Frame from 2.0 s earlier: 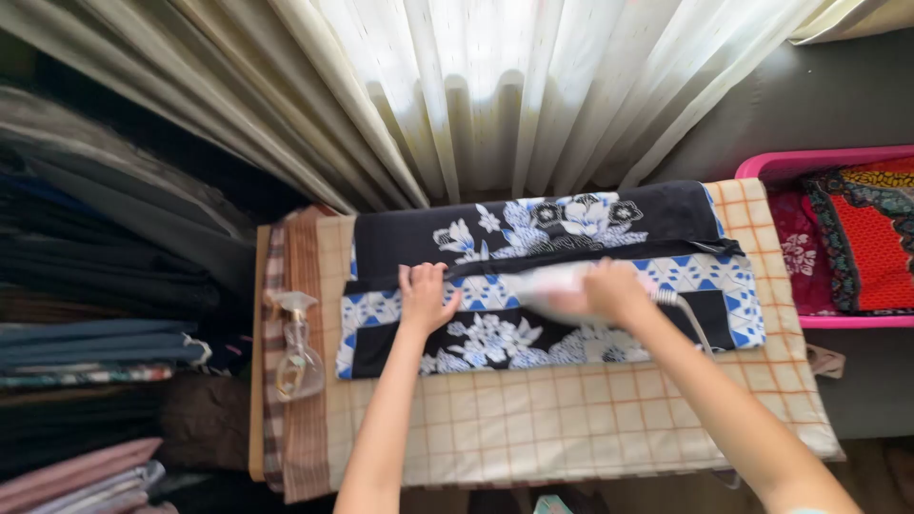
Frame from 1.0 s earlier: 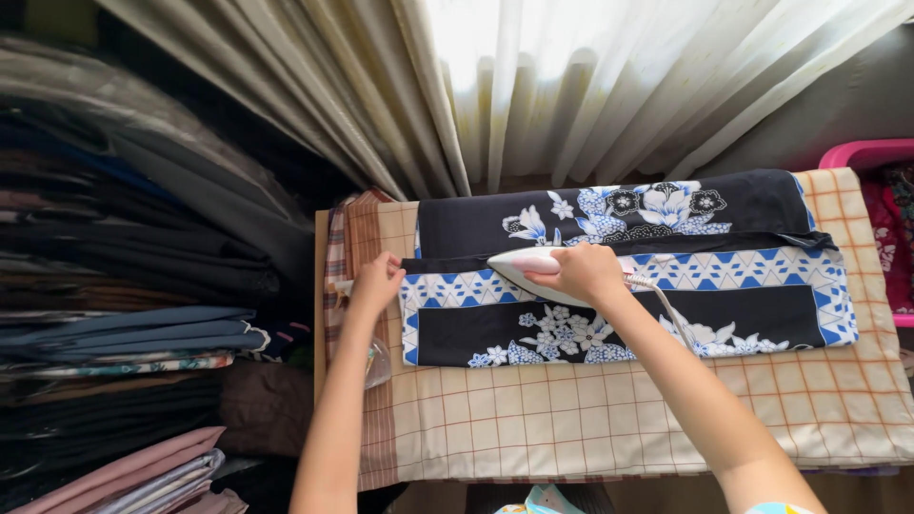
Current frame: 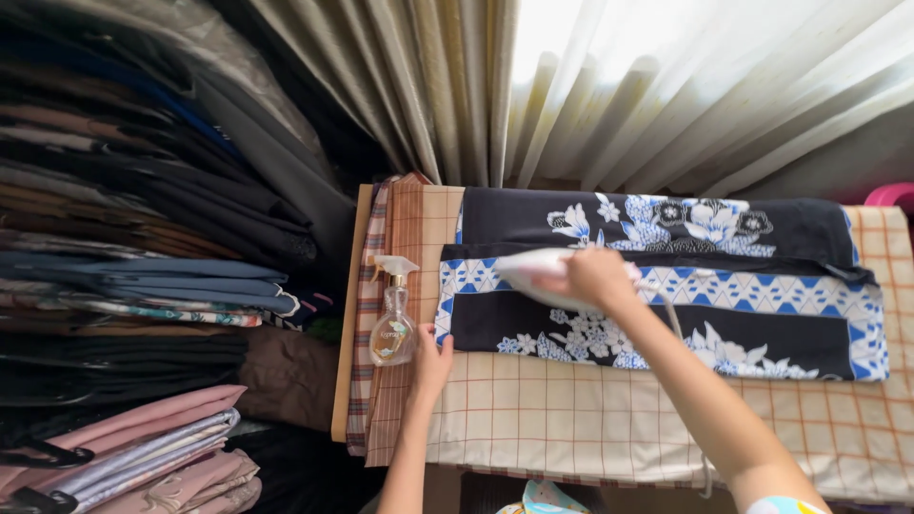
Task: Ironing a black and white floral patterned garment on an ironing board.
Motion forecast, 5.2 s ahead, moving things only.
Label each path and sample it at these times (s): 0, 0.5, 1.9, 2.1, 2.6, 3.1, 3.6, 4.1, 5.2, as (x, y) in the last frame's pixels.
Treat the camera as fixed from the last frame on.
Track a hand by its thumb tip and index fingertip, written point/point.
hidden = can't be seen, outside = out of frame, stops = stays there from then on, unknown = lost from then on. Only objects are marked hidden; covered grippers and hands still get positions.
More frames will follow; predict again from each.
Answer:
white and pink iron: (560, 278) (492, 253) (487, 276) (494, 310) (623, 273) (742, 331) (884, 300) (806, 315) outside
left hand: (456, 340)/(440, 332) (449, 340)/(439, 337) (428, 360)/(417, 350) (440, 339)/(431, 334) (486, 272)/(472, 242) (478, 273)/(467, 242) (473, 276)/(463, 246) (472, 281)/(460, 249) (474, 287)/(456, 253)
right hand: (534, 287)/(571, 284) (467, 252)/(502, 245) (462, 281)/(494, 271) (471, 318)/(502, 311) (602, 265)/(629, 260) (720, 328)/(748, 320) (869, 271)/(898, 281) (770, 324)/(802, 318) outside

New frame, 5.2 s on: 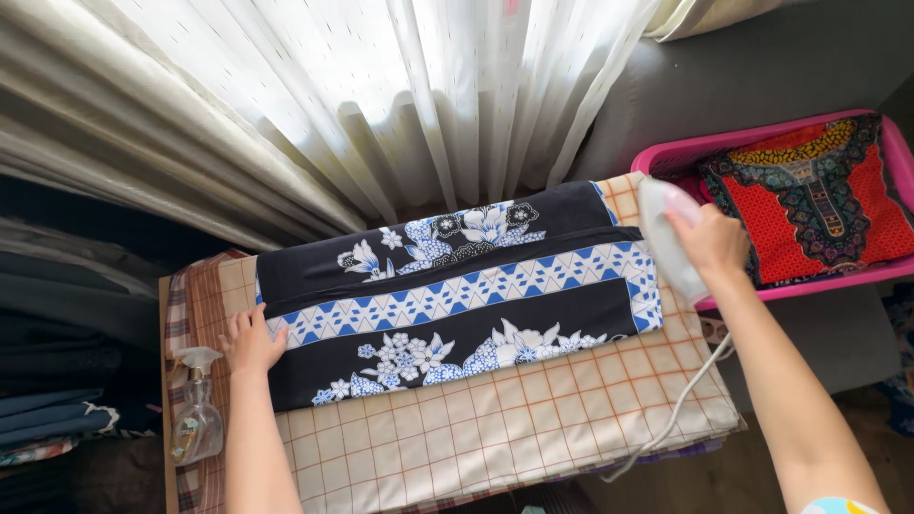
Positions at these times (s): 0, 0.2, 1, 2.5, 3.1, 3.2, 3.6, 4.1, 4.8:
white and pink iron: (677, 238) (716, 173) (690, 222) stops
black floral garment: (454, 293) (454, 293) (441, 299) (476, 469) (475, 397) (465, 390) (450, 334) (450, 334) (461, 320)
cream checkered ironing cloth: (471, 393) (471, 393) (471, 393) (471, 393) (471, 393) (471, 393) (443, 372) (444, 350) (470, 322)
left hand: (287, 327)/(260, 299) (285, 330)/(261, 312) (227, 350)/(233, 346) outside outside outside outside/(245, 508) outside (309, 467)/(282, 480)
right hand: (666, 217)/(698, 224) (706, 210)/(715, 201) (616, 271)/(614, 245) outside outside outside/(702, 510) (691, 383)/(725, 383) (708, 405)/(718, 408) (669, 414)/(685, 417)

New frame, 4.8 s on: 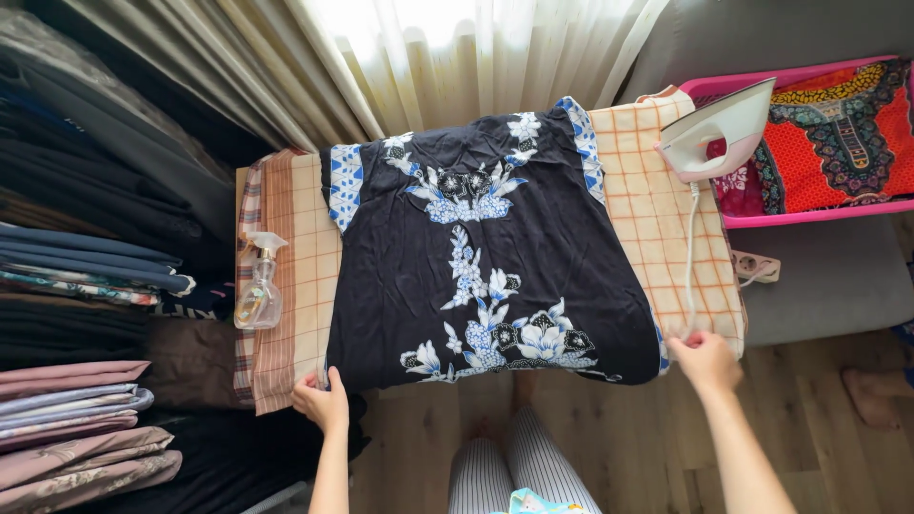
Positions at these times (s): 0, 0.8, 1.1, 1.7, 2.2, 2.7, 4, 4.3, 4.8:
white and pink iron: (717, 134) (717, 134) (705, 138) (554, 288) (541, 245) (508, 168) (316, 333) (277, 214) (277, 294)
clear spray bottle: (260, 287) (260, 287) (260, 287) (260, 287) (260, 287) (260, 287) (260, 287) (260, 287) (214, 286)
left hand: (333, 367)/(308, 376) (315, 407)/(311, 403) (322, 357)/(307, 357) (326, 278)/(324, 281) (324, 280)/(320, 283) (327, 277)/(323, 281) (296, 184)/(298, 183) (267, 199)/(259, 185) (234, 242)/(213, 228)
right hand: (673, 337)/(689, 342) (684, 314)/(686, 313) (700, 187)/(724, 168) (551, 331)/(568, 314) (544, 288)/(577, 276) (503, 187)/(535, 182) (342, 382)/(370, 361) (309, 246)/(343, 234) (313, 336)/(345, 324)

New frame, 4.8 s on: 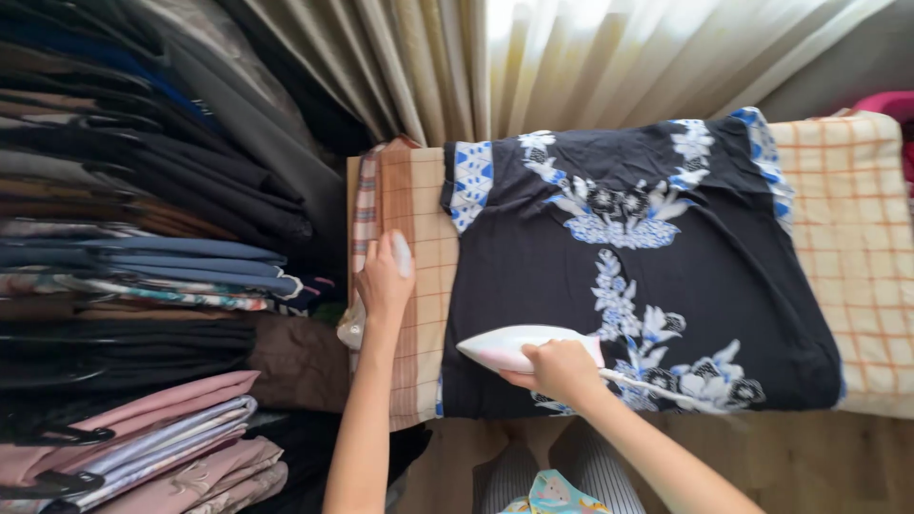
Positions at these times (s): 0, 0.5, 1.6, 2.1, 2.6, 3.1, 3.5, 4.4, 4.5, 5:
white and pink iron: (528, 354) (537, 362) (545, 274) (535, 381) (522, 339) (557, 267) (564, 314) (528, 279) (527, 312) (719, 363)
clear spray bottle: (371, 297) (458, 279) (400, 257) stops
left hand: (411, 257)/(391, 239) (539, 252)/(506, 267) (464, 216)/(425, 194) (429, 350)/(418, 352) (447, 395)/(444, 398) (447, 370)/(441, 370) (467, 239)/(468, 236) (455, 213)/(448, 200) (454, 210)/(445, 196) (451, 288)/(444, 292)
right hand: (505, 378)/(534, 366) (509, 380)/(539, 372) (531, 268)/(558, 266) (516, 403)/(538, 382) (500, 353)/(536, 344) (539, 264)/(570, 259) (561, 316)/(579, 306) (505, 274)/(538, 274) (502, 323)/(532, 319) (701, 382)/(716, 367)

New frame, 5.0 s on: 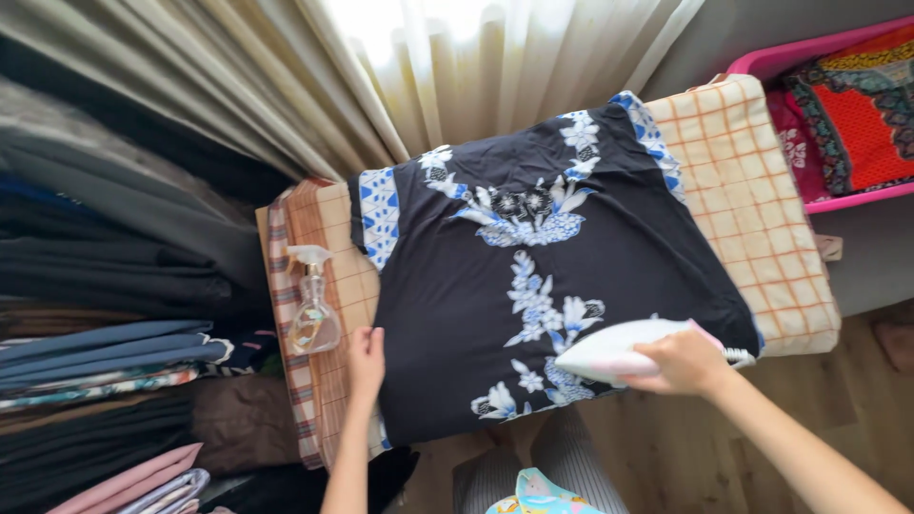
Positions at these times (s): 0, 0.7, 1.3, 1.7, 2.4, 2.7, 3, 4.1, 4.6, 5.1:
white and pink iron: (636, 353) (646, 348) (634, 324) (735, 328) (693, 221) (686, 338) (673, 236) (643, 324) stops
black floral garment: (540, 274) (540, 274) (540, 274) (540, 274) (540, 274) (540, 274) (540, 274) (574, 242) (586, 229) (577, 232)
left hand: (379, 329)/(375, 333) (379, 329)/(376, 329) (577, 202)/(590, 195) (691, 208)/(709, 184) (691, 126)/(687, 126) (682, 127)/(703, 102) (554, 125)/(547, 103) (714, 160)/(726, 151) (677, 82)/(680, 70) (669, 82)/(678, 52)
right hand: (619, 377)/(632, 358) (649, 377)/(662, 353) (639, 329)/(652, 324) (749, 326)/(762, 329) (714, 198)/(728, 210) (697, 334)/(689, 317) (675, 229)/(693, 222) (724, 178)/(727, 177) (740, 181)/(747, 184) (747, 180)/(764, 174)

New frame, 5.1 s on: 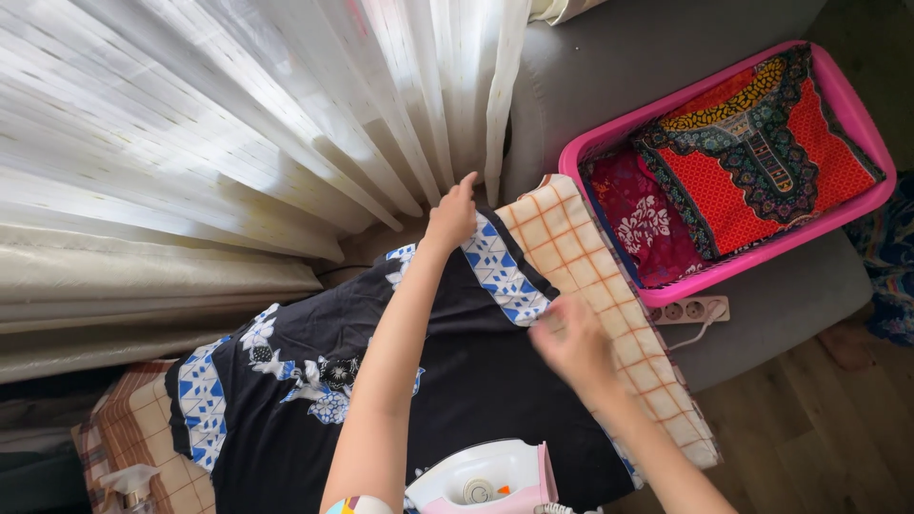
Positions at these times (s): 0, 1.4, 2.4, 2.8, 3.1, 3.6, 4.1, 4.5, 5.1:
white and pink iron: (483, 481) (533, 434) (402, 390) (298, 429) (286, 439) (284, 449) (429, 442) (620, 354) (668, 331)
black floral garment: (400, 393) (391, 442) (391, 442) (391, 442) (391, 442) (391, 442) (391, 442) (391, 442) (413, 439)
left hand: (472, 205)/(473, 175) (248, 384)/(206, 381) (203, 409)/(210, 413) (189, 421)/(192, 417) (180, 433)/(174, 438) (197, 433)/(189, 437) (239, 445)/(230, 455) (250, 476)/(242, 485) outside
right hand: (530, 336)/(547, 325) (499, 465)/(531, 449) (358, 413)/(395, 387) (250, 446)/(282, 421) (248, 461)/(278, 437) (246, 476)/(283, 449) (397, 458)/(435, 432) (602, 336)/(637, 336) (609, 399)/(622, 394)

